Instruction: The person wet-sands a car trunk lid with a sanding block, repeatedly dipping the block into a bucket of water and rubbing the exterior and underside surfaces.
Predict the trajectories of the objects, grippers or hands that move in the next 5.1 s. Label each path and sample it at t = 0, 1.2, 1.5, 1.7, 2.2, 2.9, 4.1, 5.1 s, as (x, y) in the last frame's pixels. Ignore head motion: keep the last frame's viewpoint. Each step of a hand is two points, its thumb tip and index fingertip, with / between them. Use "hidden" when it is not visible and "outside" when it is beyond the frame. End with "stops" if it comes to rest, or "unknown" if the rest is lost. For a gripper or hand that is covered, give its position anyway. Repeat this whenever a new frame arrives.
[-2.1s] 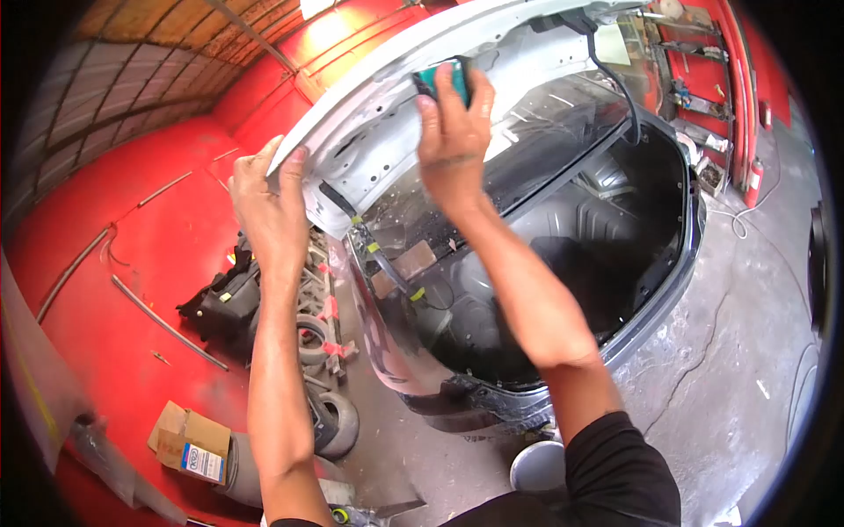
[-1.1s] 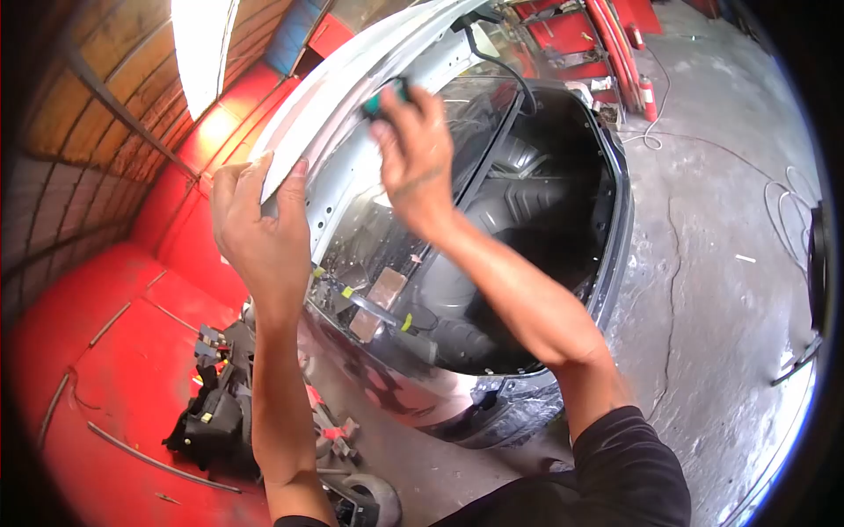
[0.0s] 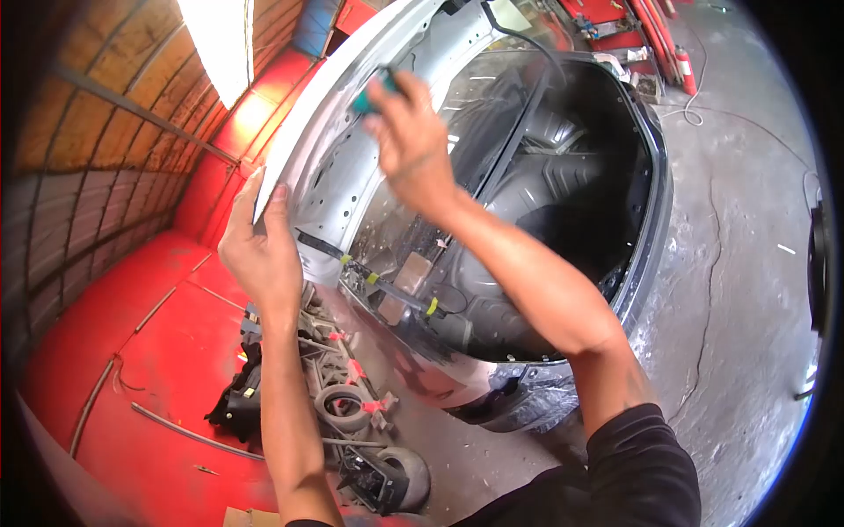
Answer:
teal sanding block with black sandpaper: (374, 92) (342, 146) (355, 130) (362, 123) (327, 158) (312, 177) (638, 421) (524, 289)
white car trunk lid: (350, 119) (354, 116) (365, 113) (355, 122) (336, 136) (296, 164) (489, 214) (414, 126)
left hand: (278, 190)/(263, 174) (277, 191)/(263, 171) (275, 192)/(260, 169) (276, 192)/(264, 172) (256, 188)/(264, 172) (241, 196)/(251, 176) (463, 345)/(461, 316) (305, 207)/(314, 184)
right hand: (376, 113)/(378, 80) (338, 175)/(339, 142) (351, 153)/(358, 124) (352, 152)/(359, 120) (332, 185)/(316, 159) (323, 211)/(305, 189) (631, 423)/(637, 422) (515, 306)/(526, 279)

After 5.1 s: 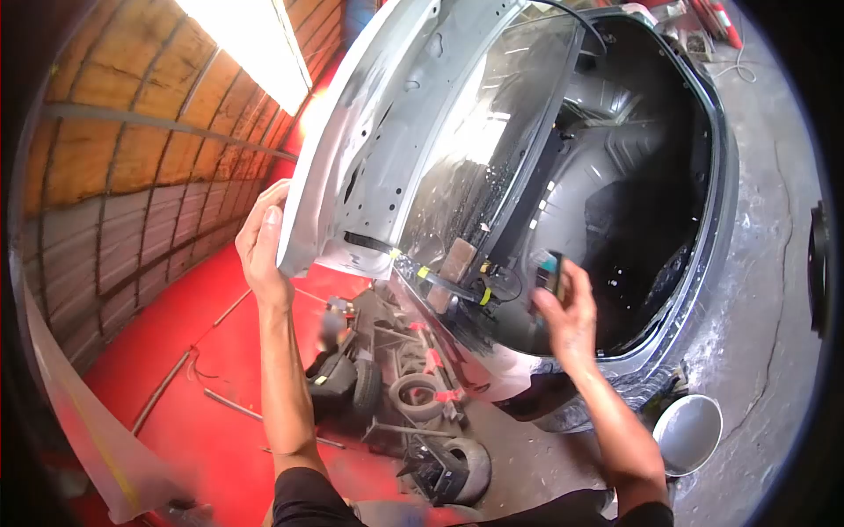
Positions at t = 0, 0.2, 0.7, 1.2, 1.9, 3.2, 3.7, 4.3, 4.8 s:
teal sanding block with black sandpaper: (549, 275) (440, 215) (360, 169) (361, 150) (334, 189) (337, 178) (332, 181) (340, 178) (352, 131)
white car trunk lid: (376, 112) (351, 131) (319, 191) (323, 182) (311, 196) (311, 183) (307, 191) (311, 192) (319, 171)
left hand: (275, 209)/(292, 186) (271, 207)/(290, 187) (269, 210)/(290, 185) (271, 209)/(291, 184) (261, 203)/(286, 185) (265, 202)/(289, 187) (259, 201)/(284, 185) (262, 203)/(286, 182) (267, 198)/(291, 180)
right hand: (536, 295)/(554, 263) (420, 237)/(459, 185) (342, 184)/(375, 133) (342, 172)/(373, 123) (321, 207)/(344, 161) (323, 194)/(346, 145) (318, 201)/(338, 152) (325, 196)/(351, 146) (335, 144)/(362, 97)

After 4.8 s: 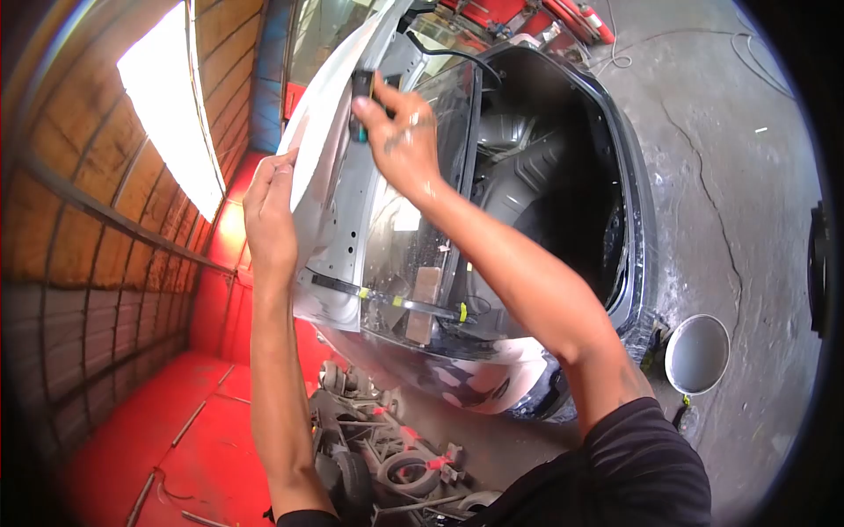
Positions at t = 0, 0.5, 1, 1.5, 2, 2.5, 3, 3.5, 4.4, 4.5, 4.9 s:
teal sanding block with black sandpaper: (368, 101) (367, 141) (379, 104) (377, 111) (371, 127) (377, 91) (357, 145) (374, 89) (365, 90) (366, 87) (364, 112)
white car trunk lid: (335, 138) (341, 124) (342, 126) (345, 126) (341, 121) (342, 129) (332, 131) (337, 135) (338, 124) stops
right hand: (358, 106)/(372, 79) (359, 146)/(372, 122) (362, 115)/(383, 91) (367, 118)/(385, 90) (360, 132)/(378, 105) (369, 107)/(387, 83) (349, 154)/(362, 120) (364, 102)/(378, 80) (359, 93)/(375, 71) (360, 87)/(374, 73) (351, 116)/(371, 93)

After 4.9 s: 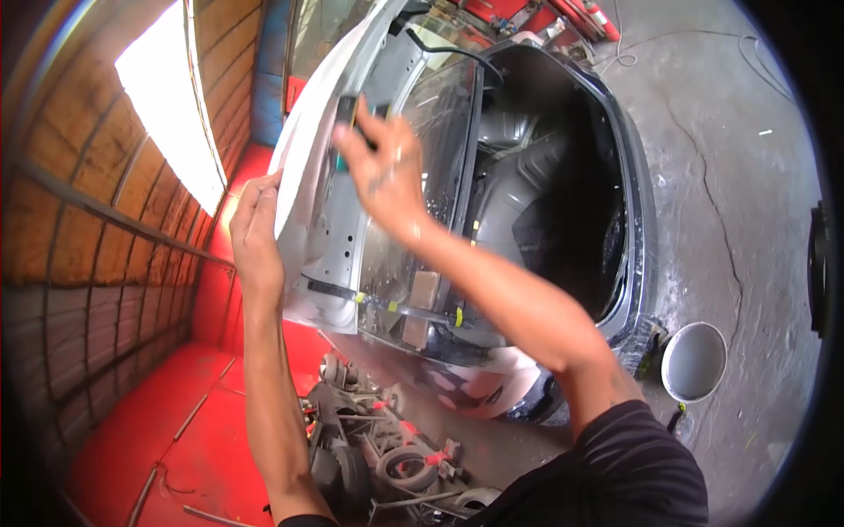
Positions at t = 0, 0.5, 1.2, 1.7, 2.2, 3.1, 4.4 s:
teal sanding block with black sandpaper: (352, 129) (527, 207) (727, 375) (724, 365) (706, 319) (732, 181) (730, 95)
white car trunk lid: (323, 138) (317, 141) (270, 167) (262, 180) (258, 182) (377, 24) outside
left hand: (265, 186)/(285, 176) (291, 202)/(264, 174) (218, 165)/(198, 181) (181, 187)/(189, 204) (178, 190)/(191, 202) (305, 188)/(294, 186) (428, 21)/(377, 12)
right hand: (339, 136)/(360, 108) (521, 221)/(521, 187) (725, 377)/(732, 366) (721, 371)/(728, 358) (704, 330)/(704, 318) (737, 183)/(725, 181) (731, 95)/(733, 100)

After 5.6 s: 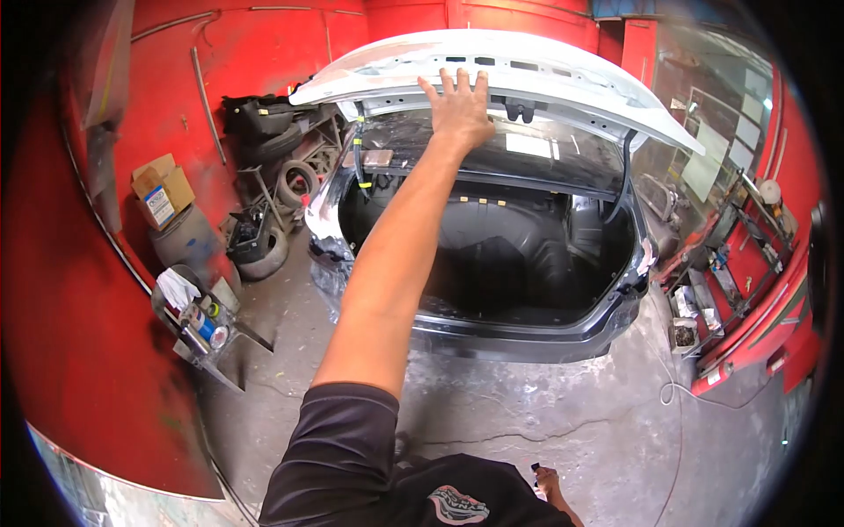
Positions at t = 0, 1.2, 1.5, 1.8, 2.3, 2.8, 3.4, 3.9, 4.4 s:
teal sanding block with black sandpaper: (537, 469) (533, 463) (531, 477) (531, 473) (529, 467) (507, 370) (383, 107) (367, 28) (379, 16)
white car trunk lid: (488, 79) (526, 76) (527, 76) (511, 77) (497, 75) (480, 64) (419, 46) (395, 45) (397, 44)
left hand: (479, 118)/(480, 72) (475, 125)/(480, 77) (475, 125)/(481, 76) (475, 127)/(476, 78) (476, 122)/(478, 75) (405, 79)/(401, 61) (341, 29)/(351, 33) (332, 24)/(332, 33) (329, 14)/(336, 19)
right hand: (536, 470)/(532, 471) (532, 465)/(530, 470) (529, 476)/(528, 480) (528, 474)/(526, 481) (524, 470)/(524, 468) (503, 377)/(505, 369) (398, 122)/(374, 104) (380, 39)/(361, 33) (389, 25)/(374, 18)

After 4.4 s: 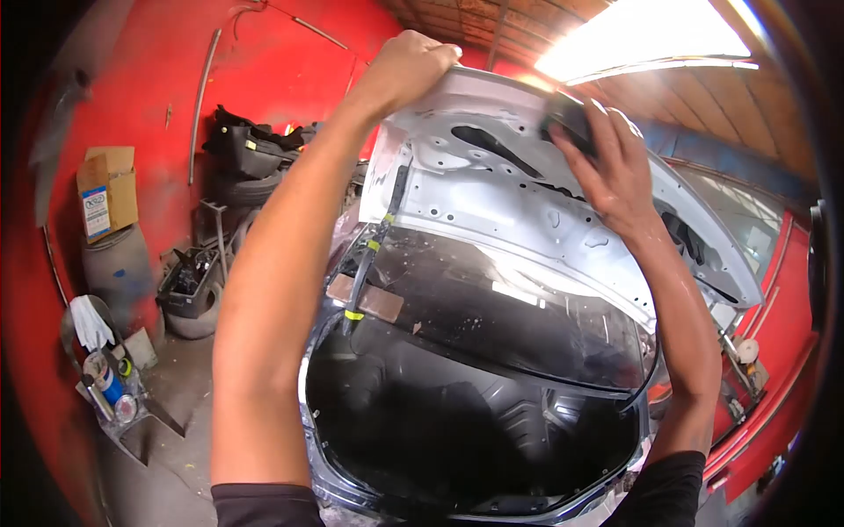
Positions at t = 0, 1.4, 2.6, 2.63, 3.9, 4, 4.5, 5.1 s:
teal sanding block with black sandpaper: (568, 121) (557, 104) (511, 98) (528, 103) (491, 88) (517, 96) (538, 105) (544, 113)
white car trunk lid: (541, 184) (514, 171) (510, 176) (506, 176) stops
left hand: (452, 50)/(448, 69) (445, 47)/(437, 68) (446, 42)/(449, 65) (444, 41)/(447, 63) (440, 42)/(449, 61) (441, 39)/(454, 59) (434, 46)/(443, 61) (434, 51)/(445, 63)
right hand: (571, 151)/(561, 120) (559, 128)/(537, 106) (530, 131)/(511, 114) (534, 133)/(515, 115) (507, 115)/(485, 97) (528, 120)/(503, 99) (538, 131)/(519, 111) (535, 133)/(519, 111)

